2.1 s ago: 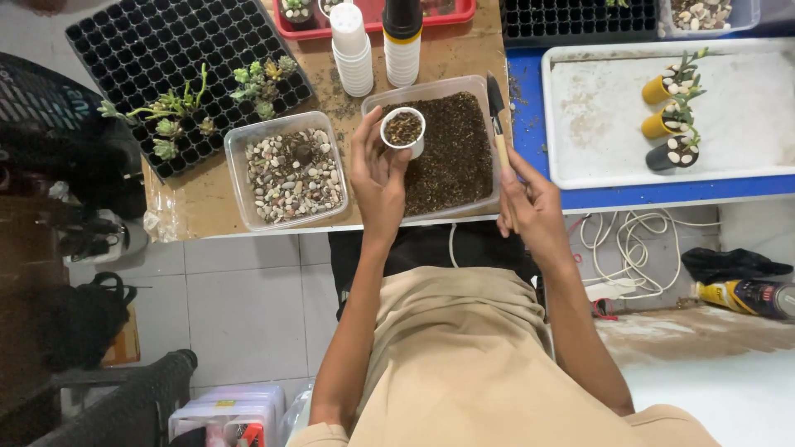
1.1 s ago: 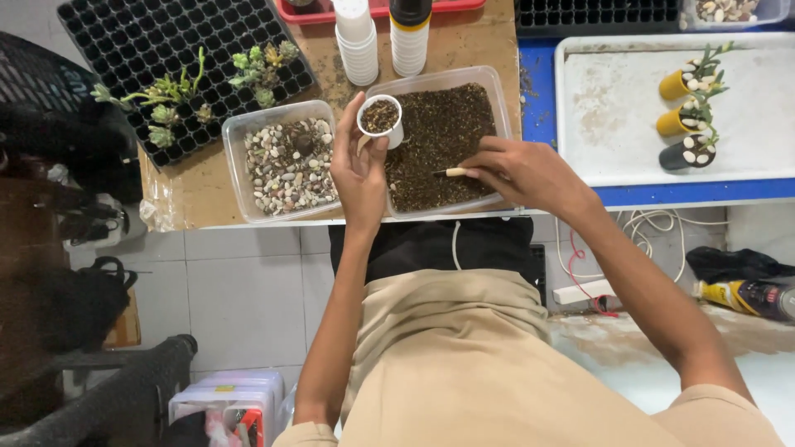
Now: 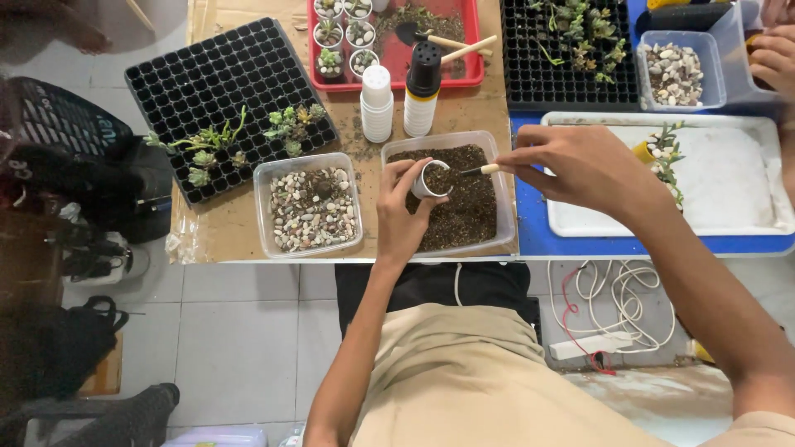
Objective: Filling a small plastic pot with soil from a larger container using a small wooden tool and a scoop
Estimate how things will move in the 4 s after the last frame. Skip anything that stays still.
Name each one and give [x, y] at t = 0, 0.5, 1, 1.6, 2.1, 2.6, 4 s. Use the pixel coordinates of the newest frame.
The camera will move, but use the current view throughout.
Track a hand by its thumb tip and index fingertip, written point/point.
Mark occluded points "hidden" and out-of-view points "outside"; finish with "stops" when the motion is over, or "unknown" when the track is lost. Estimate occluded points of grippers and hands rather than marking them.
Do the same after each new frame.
small black scoop with wooden handle: [496, 168] [480, 172] [474, 168] [485, 148] [516, 157] [500, 172] [499, 175]
left hand: [443, 199]/[431, 160] [446, 201]/[429, 166] [442, 204]/[426, 169] [445, 200]/[423, 165] [447, 198]/[424, 160] [460, 200]/[436, 165] [460, 200]/[431, 164]
right hand: [516, 167]/[502, 166] [489, 165]/[492, 175] [477, 171]/[478, 151] [472, 154]/[473, 144] [541, 144]/[529, 152] [523, 161]/[512, 168] [523, 167]/[510, 171]

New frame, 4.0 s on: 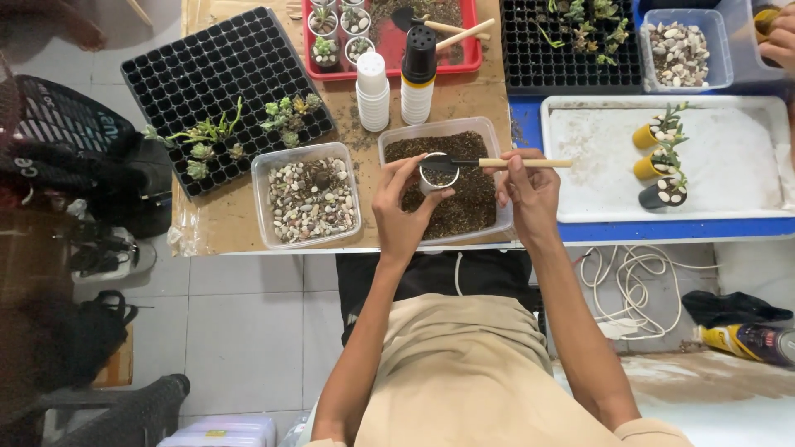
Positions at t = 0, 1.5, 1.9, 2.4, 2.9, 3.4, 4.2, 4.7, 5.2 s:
small white plastic pot: [437, 173] [426, 171] [417, 162] [434, 178] [448, 188] [433, 184] [423, 178] stops
small black scoop with wooden handle: [494, 163] [518, 162] [473, 190] stops
left hand: [453, 188]/[423, 153] [442, 187]/[415, 154] [433, 181]/[405, 147] [423, 203]/[421, 157] [396, 201]/[411, 139] [444, 194]/[427, 161] [439, 191]/[411, 165] stops
right hand: [518, 154]/[505, 158] [544, 153]/[528, 157] [482, 184]/[507, 148] [431, 211]/[439, 168] [441, 211]/[453, 172] [439, 212]/[444, 172] [469, 169]/[463, 170] [446, 116]/[439, 100] [311, 94]/[307, 85]

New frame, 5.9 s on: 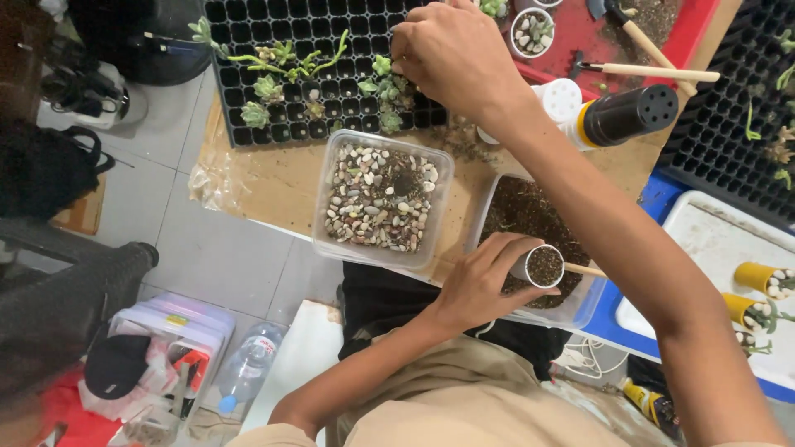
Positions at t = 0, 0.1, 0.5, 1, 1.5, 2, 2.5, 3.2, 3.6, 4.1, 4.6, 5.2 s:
small brownish-green succulent cutting: [314, 109] [314, 109] [314, 109] [314, 109] [314, 109] [314, 109] [314, 109] [314, 109] [356, 125] [423, 152] [547, 214] [564, 210]
right hand: [402, 60]/[407, 57] [404, 56]/[405, 53] [394, 49]/[399, 35] [434, 54]/[428, 55] [434, 53]/[430, 56] [435, 56]/[428, 55] [431, 49]/[419, 50] [360, 52]/[358, 46] [311, 119]/[308, 103] [439, 164]/[428, 141] [554, 224]/[555, 210] [633, 265]/[651, 233]

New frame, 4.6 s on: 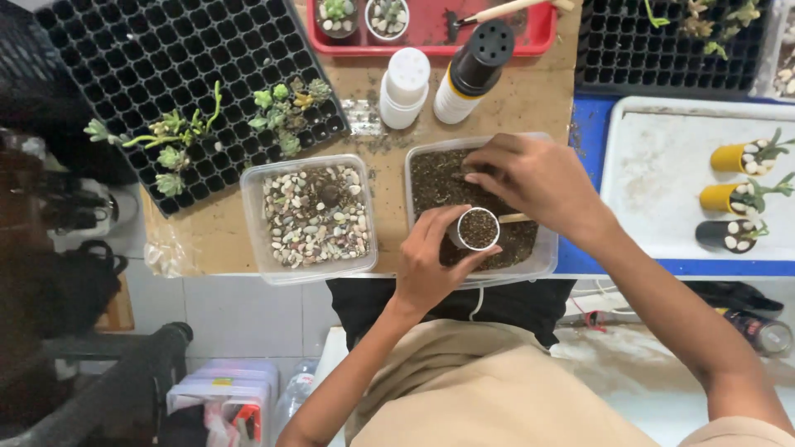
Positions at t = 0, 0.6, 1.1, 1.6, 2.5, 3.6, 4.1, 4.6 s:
small white plastic pot: [476, 228] [478, 229] [477, 215] [478, 202] [494, 213] [469, 209] [493, 220] [500, 224]
small black scoop with wooden handle: [509, 219] [509, 219] [515, 235] [617, 223] [587, 233] [607, 237] [609, 239] [586, 230]
left hand: [495, 250]/[468, 208] [491, 248]/[468, 210] [496, 240]/[475, 188] [491, 228]/[474, 178] [506, 236]/[495, 188] [485, 233]/[460, 187] [505, 245]/[491, 197] [510, 251]/[500, 201]
right hand: [478, 177]/[475, 163] [567, 190]/[573, 153] [527, 244]/[530, 229] [664, 226]/[654, 219] [613, 241]/[613, 230] [620, 241]/[630, 236] [646, 245]/[649, 236] [610, 229]/[611, 228]

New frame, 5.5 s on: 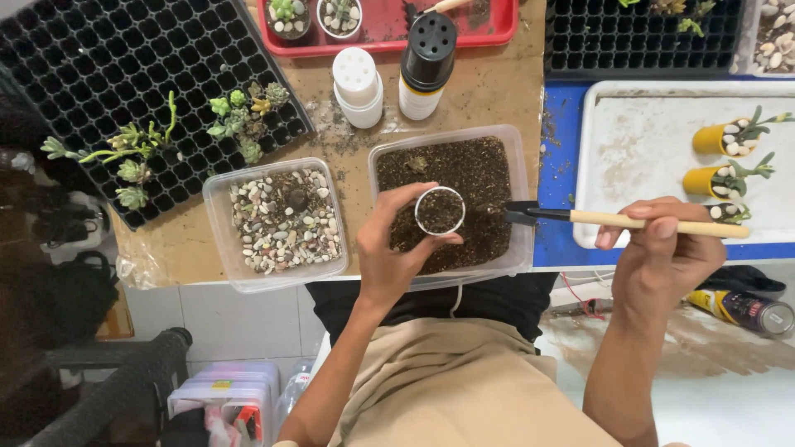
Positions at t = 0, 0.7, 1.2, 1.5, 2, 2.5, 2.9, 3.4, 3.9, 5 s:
small white plastic pot: [439, 211] [436, 212] [444, 206] [446, 210] [446, 211] [404, 205] [384, 210] [383, 210] [389, 209] [418, 198]
small black scoop with wooden handle: [609, 220] [552, 242] [521, 236] [534, 233] [543, 227] [558, 220] [524, 190] [487, 172] stops
small brownish-green succulent cutting: [417, 161] [417, 161] [417, 161] [417, 161] [417, 161] [417, 161] [417, 161] [417, 161] [414, 162] [419, 201]
left hand: [457, 235]/[430, 187] [459, 230]/[428, 187] [466, 228]/[436, 185] [469, 230]/[438, 188] [470, 236]/[437, 188] [431, 230]/[388, 183] [422, 233]/[368, 186] [422, 236]/[369, 186] [428, 234]/[377, 185] [446, 220]/[407, 173]
right hand: [666, 224]/[644, 217] [579, 250]/[592, 238] [531, 240]/[543, 235] [553, 238]/[563, 231] [580, 231]/[573, 226] [590, 219]/[589, 213] [546, 175]/[614, 131] [452, 163]/[462, 140] [414, 162]/[418, 147] [427, 186]/[438, 186]

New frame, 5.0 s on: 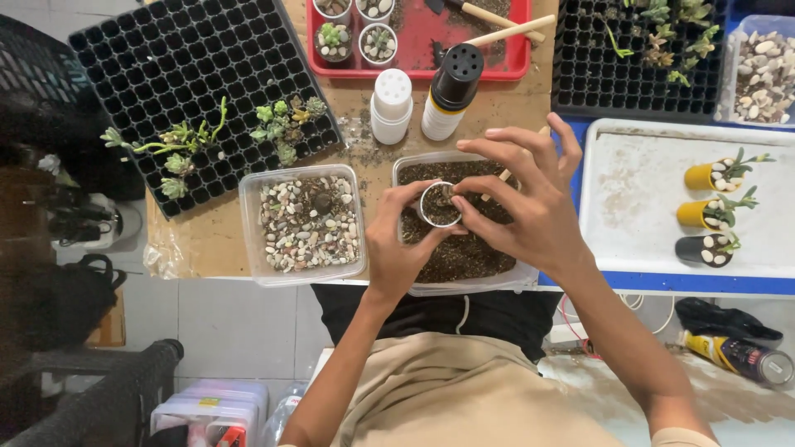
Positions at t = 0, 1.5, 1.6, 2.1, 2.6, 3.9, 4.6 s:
small white plastic pot: [440, 205] [460, 221] [460, 224] [460, 227] [468, 225] [501, 261] [513, 286]
small brownish-green succulent cutting: [446, 199] [463, 223] [465, 226] [462, 228] [469, 224] [506, 265] [517, 287]
left hand: [463, 226]/[432, 183] [472, 244]/[464, 212] [473, 248]/[473, 217] [474, 253]/[458, 224] [491, 253]/[467, 220] [465, 273]/[517, 279] [499, 299]/[543, 270]
right hand: [451, 190]/[460, 190] [473, 233]/[475, 222] [472, 232]/[475, 223] [485, 246]/[494, 208] [493, 270]/[488, 202] [592, 252]/[523, 217] [600, 326]/[499, 279]

